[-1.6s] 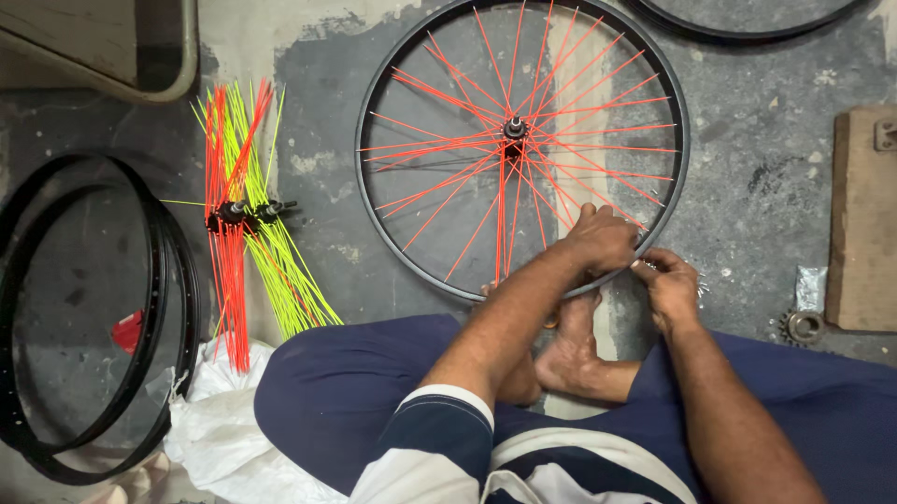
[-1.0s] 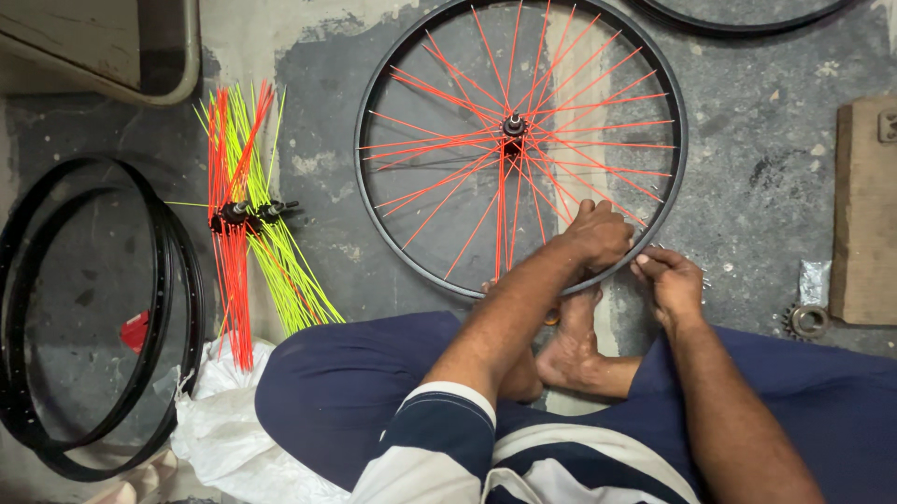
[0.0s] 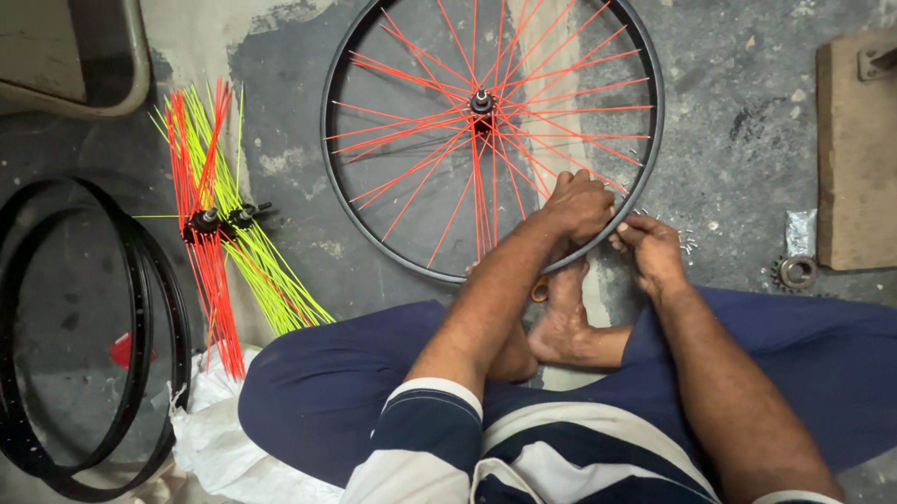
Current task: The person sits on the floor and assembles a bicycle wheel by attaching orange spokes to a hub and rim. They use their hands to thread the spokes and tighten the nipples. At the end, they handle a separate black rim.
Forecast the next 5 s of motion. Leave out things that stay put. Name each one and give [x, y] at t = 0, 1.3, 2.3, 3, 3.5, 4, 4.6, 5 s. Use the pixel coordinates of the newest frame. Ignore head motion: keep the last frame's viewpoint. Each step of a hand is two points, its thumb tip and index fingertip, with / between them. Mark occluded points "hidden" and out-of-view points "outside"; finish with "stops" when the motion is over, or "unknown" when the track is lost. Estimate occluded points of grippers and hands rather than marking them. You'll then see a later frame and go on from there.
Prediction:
bicycle wheel with orange spokes: [491, 116] [503, 111] [512, 97] [511, 95] [511, 107] stops
left hand: [611, 215]/[603, 214] [585, 223]/[570, 219] [612, 200]/[597, 191] [610, 202]/[597, 193] [610, 215]/[593, 189] [608, 218]/[581, 202] [610, 219]/[582, 197] [609, 216]/[585, 191]
right hand: [621, 226]/[616, 220] [636, 205]/[634, 201] [618, 227]/[624, 218] [615, 228]/[620, 223] [613, 234]/[618, 227] [610, 237]/[617, 230] stops

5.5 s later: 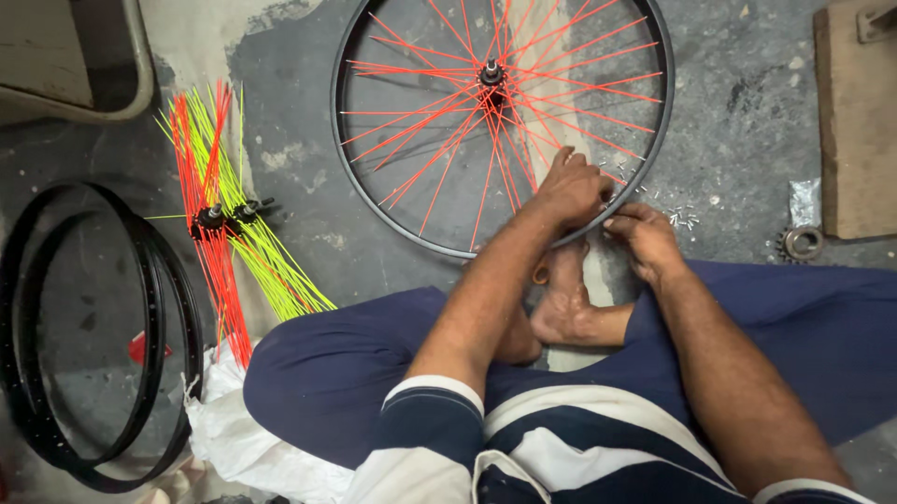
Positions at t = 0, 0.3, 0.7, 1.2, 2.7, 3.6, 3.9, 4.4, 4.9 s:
bicycle wheel with orange spokes: [500, 92] [502, 89] [503, 88] [503, 89] [484, 129] [474, 115] [484, 107] [478, 115] [478, 116]
left hand: [603, 206]/[606, 196] [608, 203]/[599, 199] [605, 201]/[602, 200] [607, 206]/[605, 198] [507, 191]/[493, 185] [590, 195]/[571, 198] [596, 175]/[573, 175] [596, 179]/[586, 183] [595, 180]/[584, 183]
right hand: [609, 223]/[608, 211] [606, 223]/[603, 207] [607, 222]/[607, 208] [614, 213]/[607, 207] [630, 176]/[631, 174] [638, 185]/[642, 184] [636, 201]/[636, 193] [621, 209]/[625, 202] [619, 215]/[624, 207]

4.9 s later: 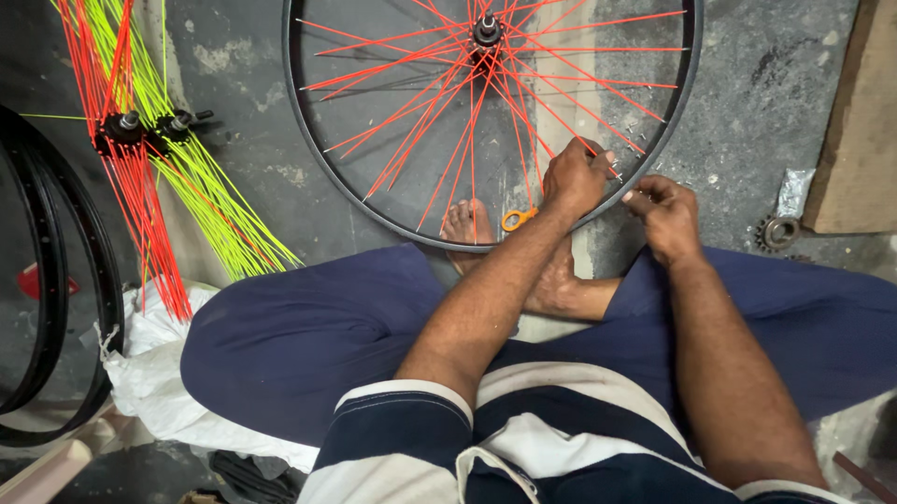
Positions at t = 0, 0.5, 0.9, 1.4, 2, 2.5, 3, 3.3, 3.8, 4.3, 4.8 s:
bicycle wheel with orange spokes: [491, 59] [491, 53] [487, 52] [495, 70] [498, 77] [498, 76] [500, 77] [500, 76] [503, 72] stops
left hand: [610, 155]/[596, 157] [611, 158]/[594, 157] [609, 191]/[606, 184] [609, 205]/[608, 191] [612, 201]/[602, 192] [614, 196]/[608, 192] [615, 199]/[608, 192] [612, 198]/[606, 189] [621, 190]/[612, 187] [625, 188]/[621, 179] [625, 188]/[620, 177]
right hand: [625, 196]/[631, 189] [624, 193]/[634, 184] [616, 197]/[622, 184] [612, 205]/[616, 194] [612, 209]/[617, 193] [625, 203]/[625, 195] [622, 205]/[617, 195] [621, 202]/[615, 192] [628, 196]/[623, 189] stops

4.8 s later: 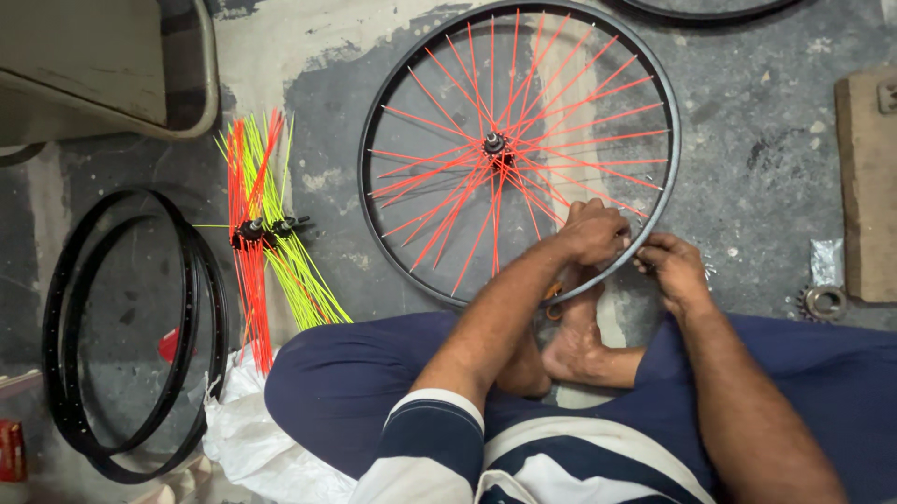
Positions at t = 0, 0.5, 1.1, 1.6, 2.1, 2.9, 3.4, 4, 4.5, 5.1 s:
left hand: [627, 244]/[623, 236] [598, 221]/[566, 206] [577, 249]/[561, 241] [625, 236]/[613, 228] [621, 223]/[610, 214] [619, 222]/[606, 215] [619, 225]/[608, 218] [623, 233]/[600, 218] [624, 234]/[598, 220] [622, 234]/[590, 223]
right hand: [641, 251]/[636, 243] [644, 247]/[639, 239] [642, 242]/[637, 235] [673, 205]/[672, 197] [649, 240]/[650, 233] [630, 246]/[635, 239] [629, 245]/[635, 237] [630, 251]/[633, 243] [628, 257]/[632, 246] [642, 241]/[634, 241]

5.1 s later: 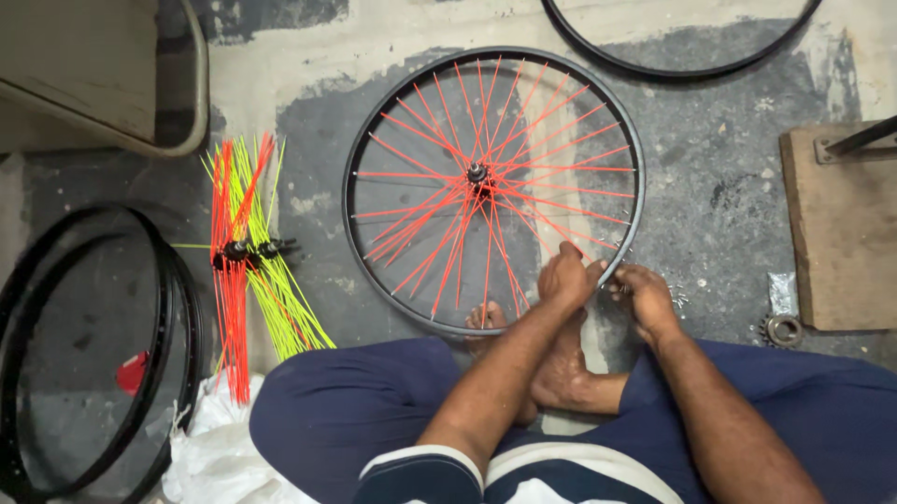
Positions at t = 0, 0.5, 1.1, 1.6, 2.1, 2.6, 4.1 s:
bicycle wheel with orange spokes: [492, 189] [493, 192] [489, 184] [489, 183] [490, 183] [493, 183] [507, 177]
left hand: [604, 265]/[573, 253] [601, 277]/[596, 275] [597, 273]/[594, 270] [597, 272]/[592, 270] [599, 274]/[594, 270] [523, 210]/[515, 216] [584, 279]/[570, 271]
right hand: [622, 272]/[615, 272] [618, 270]/[608, 281] [612, 268]/[611, 279] [611, 268]/[606, 276] [611, 266]/[607, 276] [615, 264]/[613, 274] [642, 257]/[637, 245]

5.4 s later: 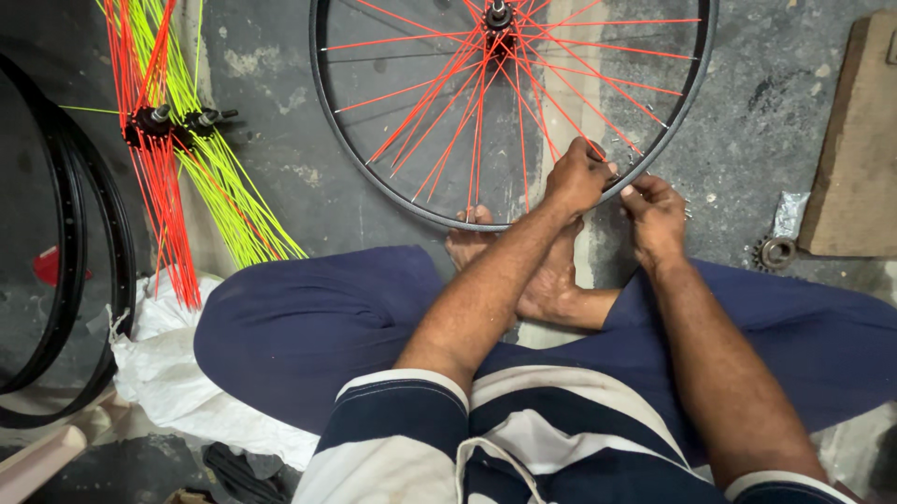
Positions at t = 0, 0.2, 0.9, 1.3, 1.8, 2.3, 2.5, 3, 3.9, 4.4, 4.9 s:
bicycle wheel with orange spokes: [509, 39] [509, 39] [507, 40] [508, 42] [512, 51] [514, 49] [514, 51] [518, 55] [525, 51] [530, 45] [530, 45]
left hand: [613, 167]/[595, 156] [612, 167]/[594, 154] [610, 168]/[594, 157] [616, 156]/[610, 139] [616, 185]/[622, 171] [618, 175]/[629, 166] [623, 174]/[633, 161] [631, 179]/[633, 167] [626, 181]/[644, 159] [634, 175]/[626, 174] [612, 145]/[609, 121]

